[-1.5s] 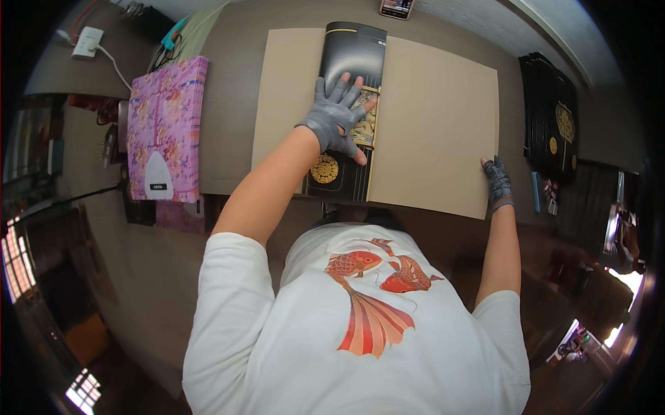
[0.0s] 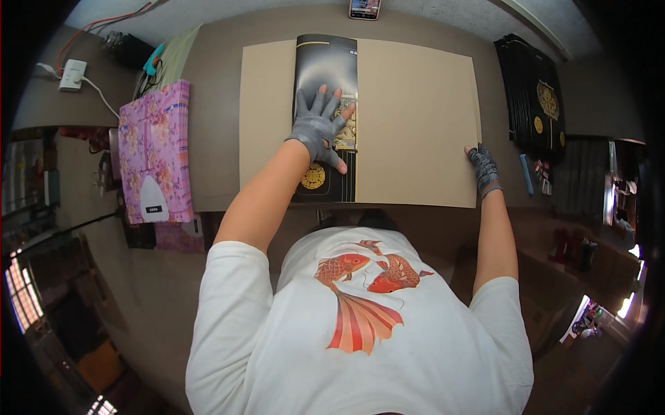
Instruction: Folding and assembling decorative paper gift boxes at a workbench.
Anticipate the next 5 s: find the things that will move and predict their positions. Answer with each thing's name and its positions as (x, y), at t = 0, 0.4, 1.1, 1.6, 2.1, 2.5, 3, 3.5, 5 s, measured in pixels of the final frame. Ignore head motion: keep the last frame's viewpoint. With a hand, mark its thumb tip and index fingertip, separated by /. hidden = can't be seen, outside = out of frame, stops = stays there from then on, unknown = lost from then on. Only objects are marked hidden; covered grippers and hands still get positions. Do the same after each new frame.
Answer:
right hand: (466, 145)/(473, 143) (465, 146)/(473, 143) (465, 147)/(473, 144) (466, 143)/(474, 141) (464, 142)/(474, 141) (484, 141)/(474, 134) (367, 134)/(376, 102) (360, 143)/(367, 107) unknown

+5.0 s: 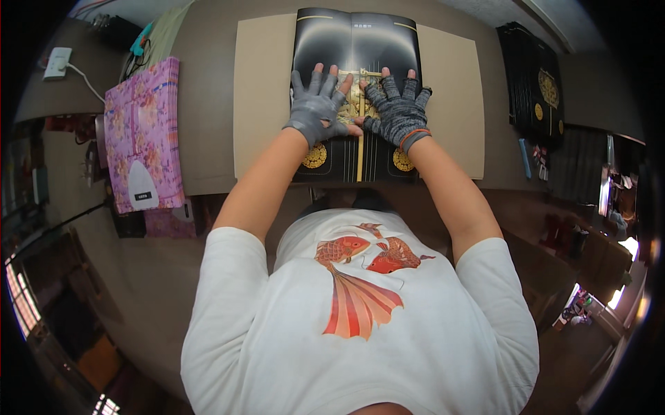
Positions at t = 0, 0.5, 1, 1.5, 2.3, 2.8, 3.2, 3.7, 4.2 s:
left hand: (360, 134)/(349, 75) (357, 138)/(351, 80) (359, 136)/(355, 78) (357, 119)/(349, 91) (353, 136)/(348, 90) (352, 132)/(348, 81) (348, 131)/(338, 75) (346, 136)/(335, 74) (343, 140)/(332, 75)

